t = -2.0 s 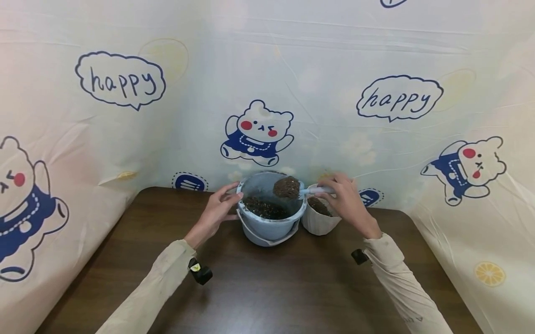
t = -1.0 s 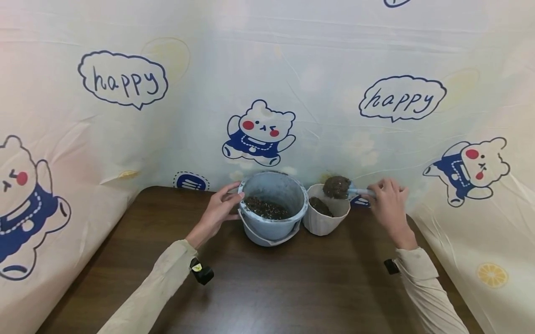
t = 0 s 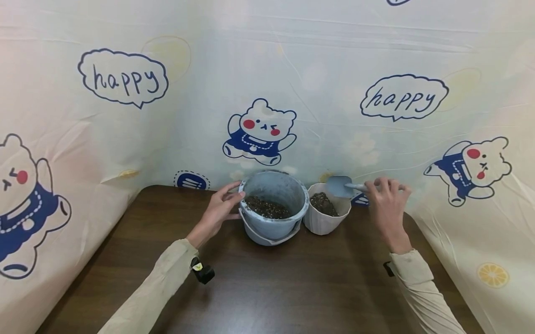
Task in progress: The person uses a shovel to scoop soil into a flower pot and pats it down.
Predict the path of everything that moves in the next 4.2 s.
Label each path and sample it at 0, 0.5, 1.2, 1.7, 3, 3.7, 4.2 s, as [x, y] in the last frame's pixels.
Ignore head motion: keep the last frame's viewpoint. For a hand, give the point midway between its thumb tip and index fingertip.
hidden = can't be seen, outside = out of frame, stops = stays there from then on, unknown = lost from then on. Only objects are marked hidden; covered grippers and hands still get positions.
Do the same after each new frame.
small light blue shovel: [352, 187] [334, 177] [288, 192] [278, 199] [275, 207] [278, 200] [283, 200]
right hand: [361, 185] [342, 180] [292, 186] [282, 192] [273, 205] [280, 199] [286, 200]

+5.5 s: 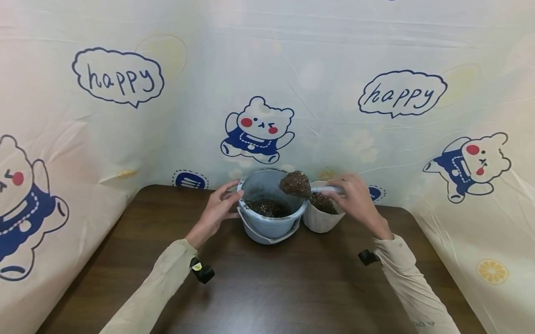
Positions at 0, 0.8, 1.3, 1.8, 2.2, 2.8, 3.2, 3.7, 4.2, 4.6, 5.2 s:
small light blue shovel: [311, 188] [343, 189] [351, 192] [350, 188] [345, 195] [335, 178] [302, 185] [290, 195] [283, 204] [278, 207] [277, 210]
right hand: [317, 191] [350, 192] [359, 190] [361, 186] [352, 190] [344, 180] [311, 184] [293, 188] [287, 196] [279, 200] [276, 208]

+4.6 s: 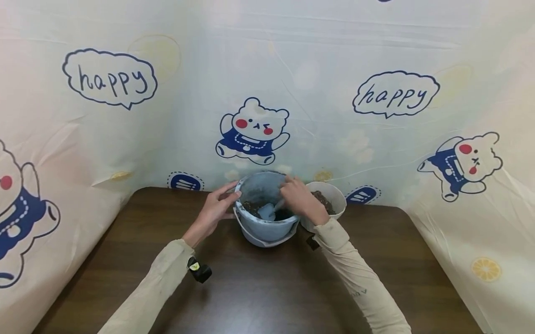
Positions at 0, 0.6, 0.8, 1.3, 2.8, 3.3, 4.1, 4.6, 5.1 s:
small light blue shovel: [274, 208] [273, 211] [273, 210] [275, 204] [326, 191] [341, 196] [335, 206] [338, 213] [349, 194]
white ribbed flower pot: [323, 207] [323, 207] [323, 207] [323, 207] [323, 207] [323, 207] [323, 210] [326, 218] [327, 219]
right hand: [275, 201] [272, 209] [273, 207] [281, 202] [334, 196] [347, 195] [340, 205] [347, 207] [361, 193]

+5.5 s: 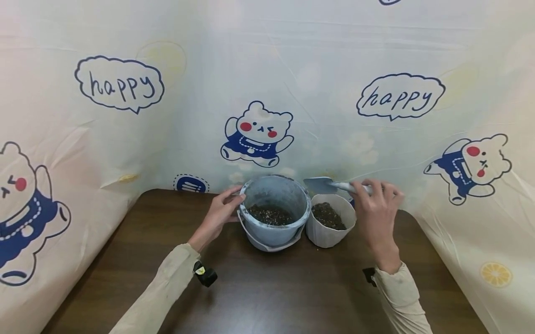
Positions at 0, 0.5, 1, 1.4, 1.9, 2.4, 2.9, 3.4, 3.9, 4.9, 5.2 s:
small light blue shovel: [333, 186] [294, 205] [287, 211] [286, 213] [282, 216] [277, 213] [278, 208] [281, 202] [293, 196] [335, 199] [352, 199]
right hand: [344, 186] [301, 196] [289, 200] [287, 203] [281, 213] [277, 208] [280, 204] [288, 200] [301, 197] [346, 202] [363, 205]

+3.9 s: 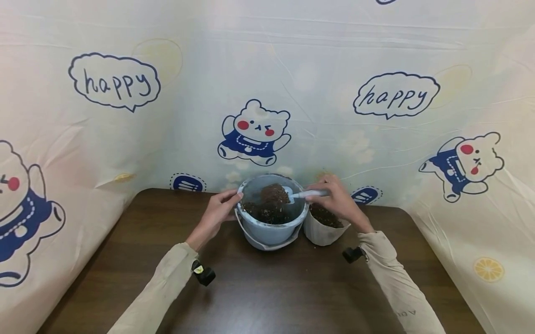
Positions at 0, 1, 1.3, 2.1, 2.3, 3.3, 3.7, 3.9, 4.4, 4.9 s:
small light blue shovel: [291, 195] [332, 197] [348, 197] [365, 198] [365, 197] [294, 194] [281, 201] [278, 204] [272, 208] [271, 211]
right hand: [299, 196] [343, 200] [360, 203] [379, 200] [376, 198] [299, 194] [285, 197] [285, 197] [276, 202] [271, 208]

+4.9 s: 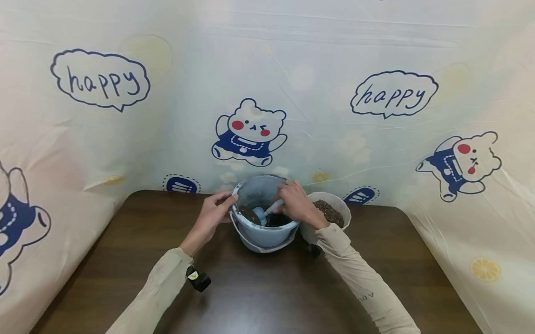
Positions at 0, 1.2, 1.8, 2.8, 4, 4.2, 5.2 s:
small light blue shovel: [267, 212] [273, 205] [288, 200] [337, 195] [347, 198] [340, 213] [343, 222]
right hand: [267, 210] [278, 204] [296, 201] [345, 201] [358, 204] [350, 216] [348, 230]

